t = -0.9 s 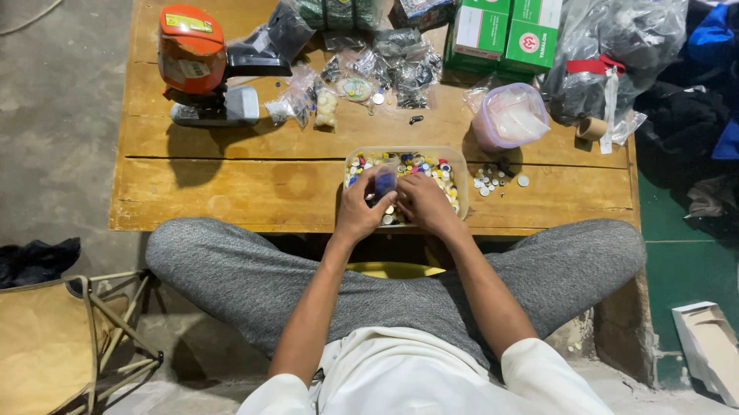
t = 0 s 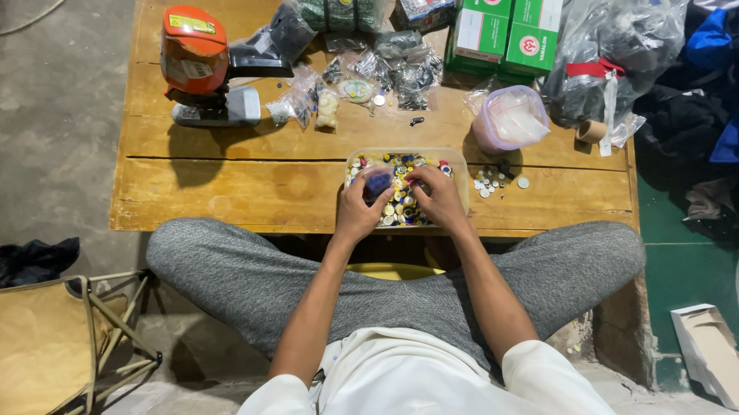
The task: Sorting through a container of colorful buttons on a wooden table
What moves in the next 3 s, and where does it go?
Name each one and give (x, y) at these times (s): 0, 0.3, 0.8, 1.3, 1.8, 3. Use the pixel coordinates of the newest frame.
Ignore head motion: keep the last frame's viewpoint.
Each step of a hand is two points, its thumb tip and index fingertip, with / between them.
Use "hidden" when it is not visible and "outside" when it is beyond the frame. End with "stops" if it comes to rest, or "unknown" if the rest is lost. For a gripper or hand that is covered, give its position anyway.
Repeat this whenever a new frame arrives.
left hand: (395, 189)/(386, 167) (391, 199)/(389, 178) (397, 191)/(390, 182) (398, 192)/(387, 184) (399, 192)/(392, 185) (393, 192)/(386, 183)

